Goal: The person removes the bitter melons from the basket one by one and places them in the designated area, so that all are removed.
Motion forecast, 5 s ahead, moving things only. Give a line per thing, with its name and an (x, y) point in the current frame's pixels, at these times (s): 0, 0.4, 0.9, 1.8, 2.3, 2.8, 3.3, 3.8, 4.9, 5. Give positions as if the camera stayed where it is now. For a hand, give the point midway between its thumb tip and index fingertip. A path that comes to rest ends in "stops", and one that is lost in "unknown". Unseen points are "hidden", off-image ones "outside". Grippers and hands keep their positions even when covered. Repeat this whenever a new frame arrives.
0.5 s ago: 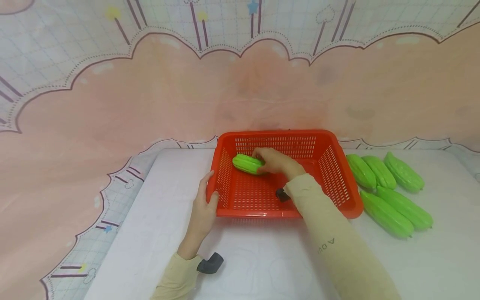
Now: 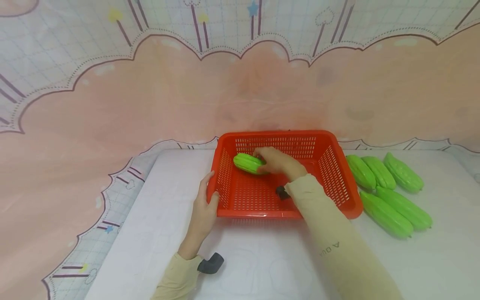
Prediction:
green bitter melon: (251, 164) (254, 159) (259, 158) (271, 155) (281, 155) (293, 155) (303, 153) (313, 153) (338, 155) (341, 155)
right hand: (250, 166) (253, 161) (258, 161) (273, 159) (283, 159) (295, 160) (305, 157) (315, 158) (339, 159) (341, 159)

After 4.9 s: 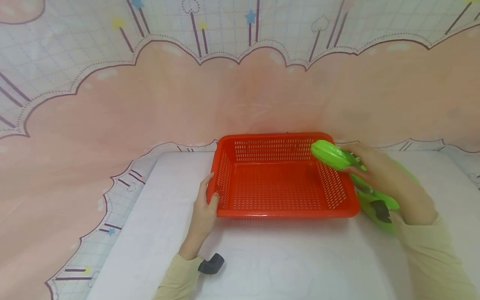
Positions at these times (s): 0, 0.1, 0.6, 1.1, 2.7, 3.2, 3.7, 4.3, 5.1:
green bitter melon: (335, 157) (337, 156) (349, 159) (360, 161) (394, 177) (403, 182) (410, 187) (418, 193) (420, 198)
right hand: (336, 160) (338, 161) (351, 162) (362, 165) (397, 181) (408, 188) unknown

